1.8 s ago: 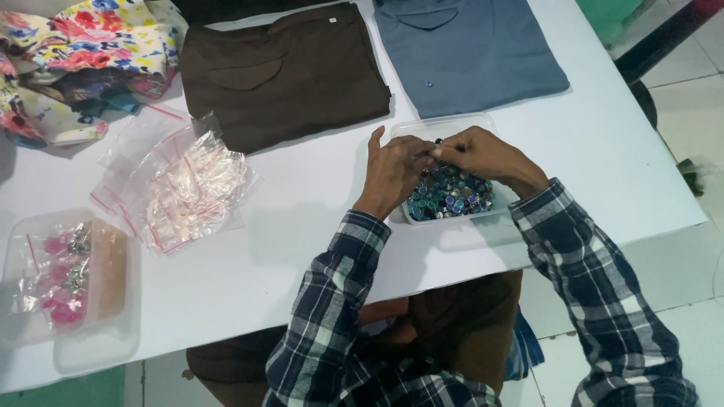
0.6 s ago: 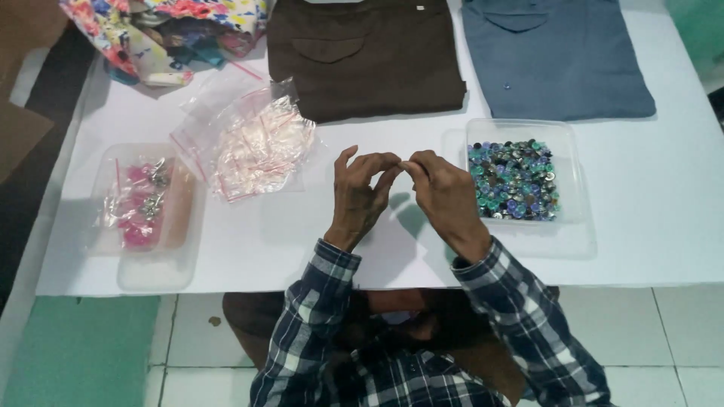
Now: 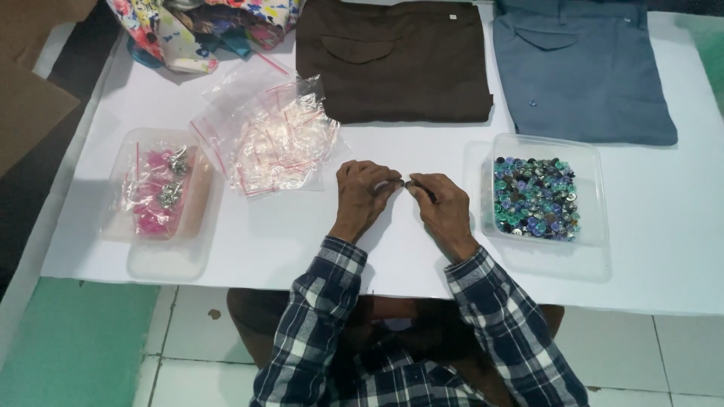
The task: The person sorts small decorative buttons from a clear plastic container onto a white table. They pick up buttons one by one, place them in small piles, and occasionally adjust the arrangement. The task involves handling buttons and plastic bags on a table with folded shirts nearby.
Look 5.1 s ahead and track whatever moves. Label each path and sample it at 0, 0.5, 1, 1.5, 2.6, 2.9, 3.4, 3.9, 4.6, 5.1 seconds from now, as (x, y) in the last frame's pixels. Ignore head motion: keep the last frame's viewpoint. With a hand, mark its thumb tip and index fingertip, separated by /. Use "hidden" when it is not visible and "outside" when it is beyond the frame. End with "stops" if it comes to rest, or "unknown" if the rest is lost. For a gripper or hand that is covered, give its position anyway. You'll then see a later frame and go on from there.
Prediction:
left hand: (393, 184)/(399, 179) (396, 184)/(398, 177) (410, 187)/(403, 166) (505, 190)/(527, 185) (504, 177)/(532, 163) (501, 174)/(523, 169) (511, 153)/(526, 152) (514, 165)/(535, 153) (514, 166)/(531, 158) (509, 164)/(522, 157)
right hand: (411, 186)/(411, 179) (413, 183)/(410, 175) (424, 192)/(424, 174) (541, 201)/(527, 185) (526, 173)/(509, 174) (560, 200)/(534, 201) (531, 175)/(519, 171) (545, 163)/(537, 156) (536, 172)/(524, 169) (551, 181)/(546, 177)

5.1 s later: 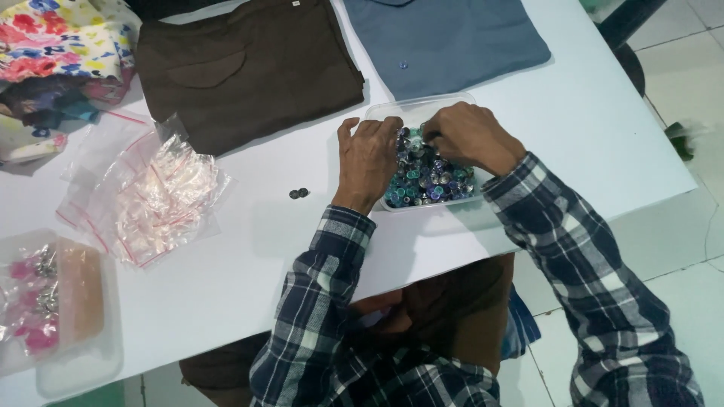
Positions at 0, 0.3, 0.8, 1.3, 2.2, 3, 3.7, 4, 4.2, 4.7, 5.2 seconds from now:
dark metallic button: hidden hidden hidden (405, 135) (304, 209) (292, 205) (300, 206) stops
dark metallic button: hidden hidden (412, 131) (410, 135) (308, 210) (308, 200) stops
left hand: (389, 137)/(399, 127) (388, 140)/(398, 130) (394, 137)/(403, 126) (400, 138)/(407, 129) (307, 215)/(302, 212) (299, 210)/(286, 199) (313, 224)/(283, 204) (310, 231)/(284, 215) (380, 198)/(384, 191) (391, 158)/(411, 145) (391, 160)/(409, 149)
right hand: (434, 140)/(431, 137) (426, 144)/(422, 141) (418, 131)/(408, 134) (411, 141)/(400, 134) (311, 209)/(306, 207) (310, 201)/(311, 191) (318, 211)/(315, 198) (423, 173)/(414, 164) (442, 144)/(429, 138) (439, 136)/(432, 133) (422, 145)/(416, 141)

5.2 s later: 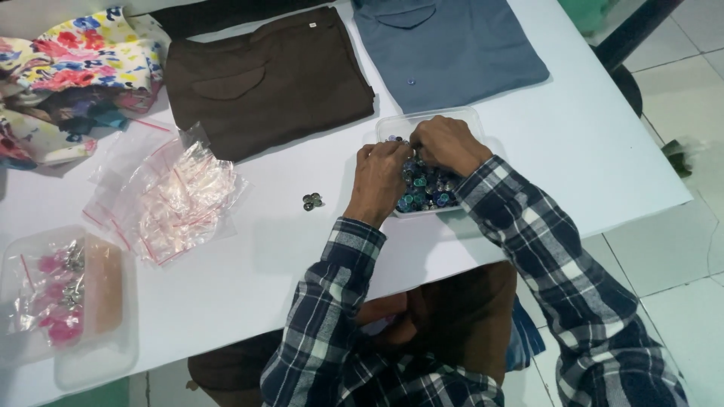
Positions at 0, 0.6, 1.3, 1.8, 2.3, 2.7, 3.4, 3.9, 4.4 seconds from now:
left hand: (395, 165)/(412, 155) (405, 162)/(412, 140) (412, 150)/(419, 140) (407, 148)/(414, 139) stops
right hand: (425, 152)/(419, 149) (430, 144)/(422, 147) (427, 138)/(418, 150) (425, 154)/(421, 154) (428, 145)/(420, 140) (427, 138)/(423, 140) (425, 156)/(420, 154) (425, 149)/(415, 150) (428, 140)/(420, 139)

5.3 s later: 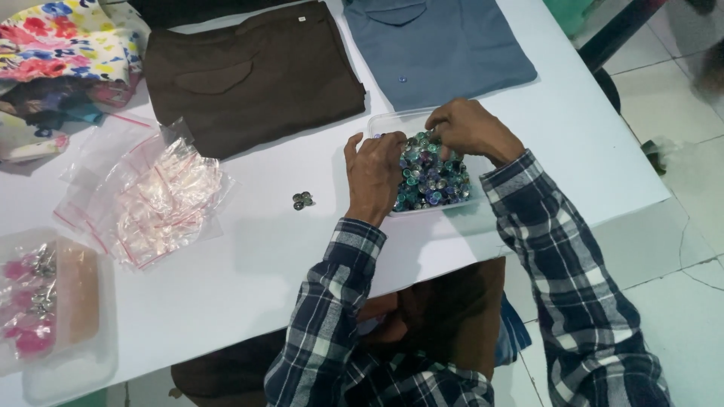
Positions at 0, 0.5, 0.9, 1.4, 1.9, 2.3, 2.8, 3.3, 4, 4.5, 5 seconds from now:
right hand: (441, 133)/(426, 133) (430, 142)/(425, 136) (425, 147)/(420, 142) (413, 144)/(406, 142) (430, 135)/(423, 132) (437, 131)/(426, 128) (423, 138)/(415, 135) (428, 140)/(415, 137) (428, 166)/(424, 159) (422, 149)/(415, 137) (416, 142)/(411, 129)

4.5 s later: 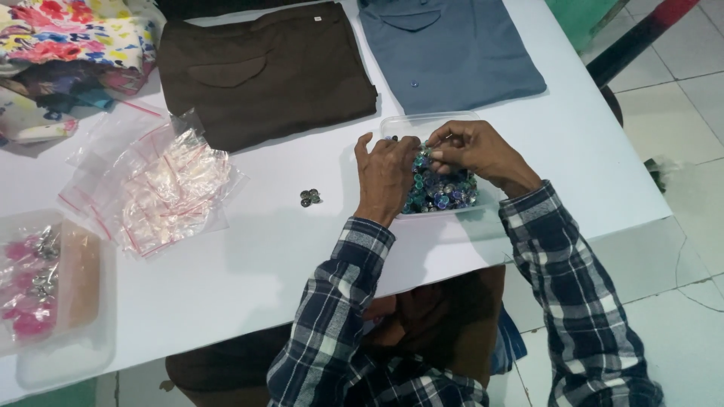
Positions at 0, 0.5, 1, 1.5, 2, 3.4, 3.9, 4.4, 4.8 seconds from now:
dark metallic button: hidden (422, 144) (349, 191) (316, 209) stops
dark metallic button: (429, 150) (427, 144) (349, 194) (316, 210) (319, 207) stops
left hand: (412, 152)/(419, 146) (415, 146)/(421, 143) (342, 197)/(345, 191) (307, 216)/(307, 209) (306, 212)/(307, 206) (423, 164)/(432, 162) (422, 166)/(428, 159) (417, 161)/(429, 151) (429, 157)/(431, 145)
right hand: (432, 156)/(426, 144) (427, 149)/(422, 136) (352, 194)/(348, 189) (322, 211)/(318, 207) (325, 205)/(321, 200) (463, 155)/(443, 152) (451, 172)/(446, 170) (461, 148)/(450, 146) (446, 150)/(436, 151)

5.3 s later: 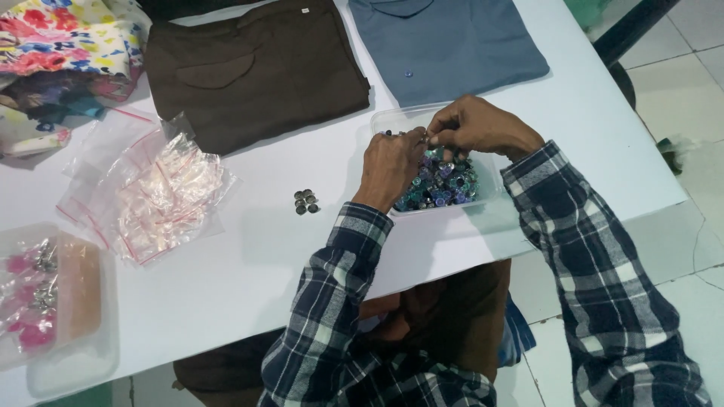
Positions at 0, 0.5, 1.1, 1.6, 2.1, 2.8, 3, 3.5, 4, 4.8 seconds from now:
left hand: (419, 149)/(423, 136) (422, 146)/(425, 127) (405, 158)/(425, 128) (406, 155)/(424, 132) (403, 155)/(420, 122) (402, 154)/(417, 120) (403, 152)/(418, 124) (425, 154)/(428, 128) (419, 145)/(424, 138) (411, 146)/(420, 137)
right hand: (435, 142)/(425, 142) (440, 138)/(435, 140) (446, 150)/(446, 143) (444, 153)/(448, 144) (431, 125)/(422, 130) (441, 138)/(437, 138) (436, 130)/(432, 132) (435, 136)/(433, 144) (460, 160)/(460, 166) (471, 151)/(458, 157)

